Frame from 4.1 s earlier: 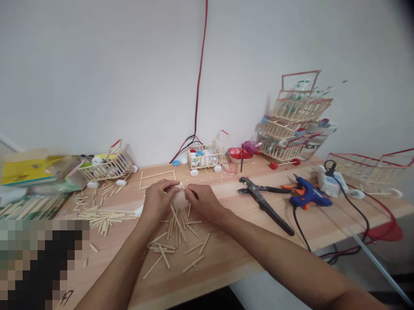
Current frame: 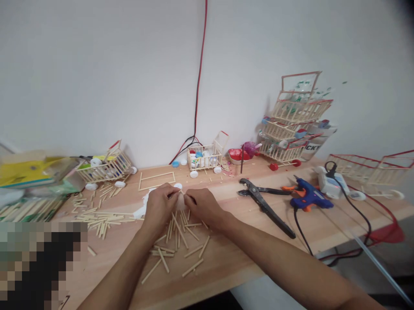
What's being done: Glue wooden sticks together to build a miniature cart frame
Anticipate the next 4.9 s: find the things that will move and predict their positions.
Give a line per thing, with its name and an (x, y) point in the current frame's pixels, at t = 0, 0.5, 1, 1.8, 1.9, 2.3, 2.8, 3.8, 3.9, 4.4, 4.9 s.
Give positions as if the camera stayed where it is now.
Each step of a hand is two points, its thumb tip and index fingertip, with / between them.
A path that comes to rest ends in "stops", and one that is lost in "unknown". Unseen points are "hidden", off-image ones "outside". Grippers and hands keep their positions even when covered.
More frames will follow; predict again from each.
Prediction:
right hand: (187, 197)/(189, 205) (187, 197)/(188, 205) (187, 196)/(188, 204) (187, 197)/(188, 205) (187, 197)/(188, 205) (187, 197)/(188, 205) (187, 197)/(188, 205) (187, 197)/(189, 205) (187, 197)/(189, 205) (187, 197)/(188, 205) (189, 189)/(187, 199)

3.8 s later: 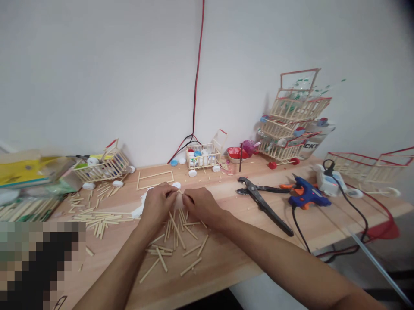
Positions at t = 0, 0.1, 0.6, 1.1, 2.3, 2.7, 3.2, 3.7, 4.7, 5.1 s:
U-shaped wooden stick frame: (181, 218) (181, 218) (181, 218) (179, 212) (179, 213) (175, 211) stops
left hand: (174, 193)/(181, 195) (174, 193)/(181, 195) (175, 193)/(181, 195) (172, 189)/(176, 188) (174, 190)/(177, 191) (172, 189)/(174, 189) (169, 188)/(170, 188) stops
right hand: (185, 196)/(187, 204) (185, 196)/(187, 204) (185, 196)/(187, 204) (187, 188)/(186, 198) (185, 192)/(186, 202) (193, 179)/(188, 184) (181, 192)/(188, 199) (221, 184)/(219, 188) unknown

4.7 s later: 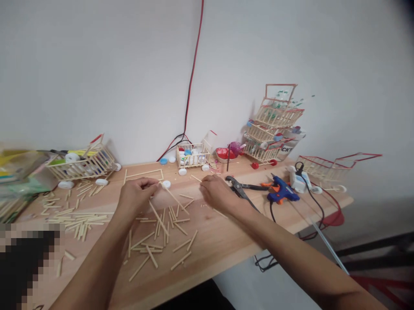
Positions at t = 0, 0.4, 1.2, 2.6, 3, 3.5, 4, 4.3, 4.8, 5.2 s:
U-shaped wooden stick frame: (164, 206) (165, 207) (170, 208) (121, 181) (125, 183) (157, 190) (157, 188) (158, 186) (163, 184) (164, 179)
left hand: (160, 185)/(160, 185) (161, 186)/(161, 186) (166, 185)/(165, 184) (121, 168)/(118, 164) (123, 169)/(118, 164) (150, 175)/(146, 173) (144, 176)/(141, 175) (142, 175)/(139, 176) (149, 179)/(148, 175) (150, 177)/(146, 173)

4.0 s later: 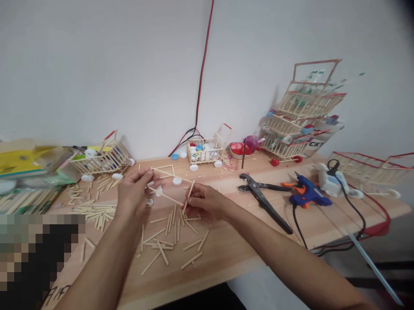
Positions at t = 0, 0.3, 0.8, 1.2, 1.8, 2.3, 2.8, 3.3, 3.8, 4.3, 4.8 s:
U-shaped wooden stick frame: (168, 184) (169, 183) (174, 181) (175, 176) (180, 183) (182, 202) (181, 201) (182, 203) (182, 205) (179, 208) (177, 208)
short wooden stick: (188, 196) (189, 197) (196, 183) (198, 186) (207, 180) (201, 189) (201, 190) (199, 190) (200, 177) stops
left hand: (155, 172)/(152, 171) (153, 171)/(150, 172) (160, 175)/(159, 171) (160, 173)/(156, 169) (171, 173)/(176, 172) (186, 184)/(185, 182) (183, 185)/(183, 183) (183, 187)/(184, 184) (182, 187)/(184, 182) (184, 185)/(184, 183) (183, 183)/(183, 180)
right hand: (185, 200)/(188, 196) (183, 202)/(187, 197) (191, 184)/(191, 185) (186, 190)/(187, 187) (198, 176)/(194, 183) (190, 188)/(192, 197) (192, 187)/(193, 195) (192, 187)/(195, 198) (205, 181)/(202, 188) (202, 179)/(198, 186) (204, 180)/(202, 185)

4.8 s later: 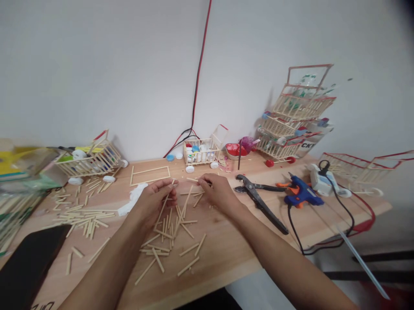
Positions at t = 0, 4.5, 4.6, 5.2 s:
short wooden stick: (195, 181) (204, 212) stops
blue hot glue gun: (302, 194) (312, 188) (309, 187) (247, 166)
right hand: (201, 181)/(198, 187) (307, 188)/(297, 186) (308, 190)/(300, 184) (246, 178)/(237, 185)

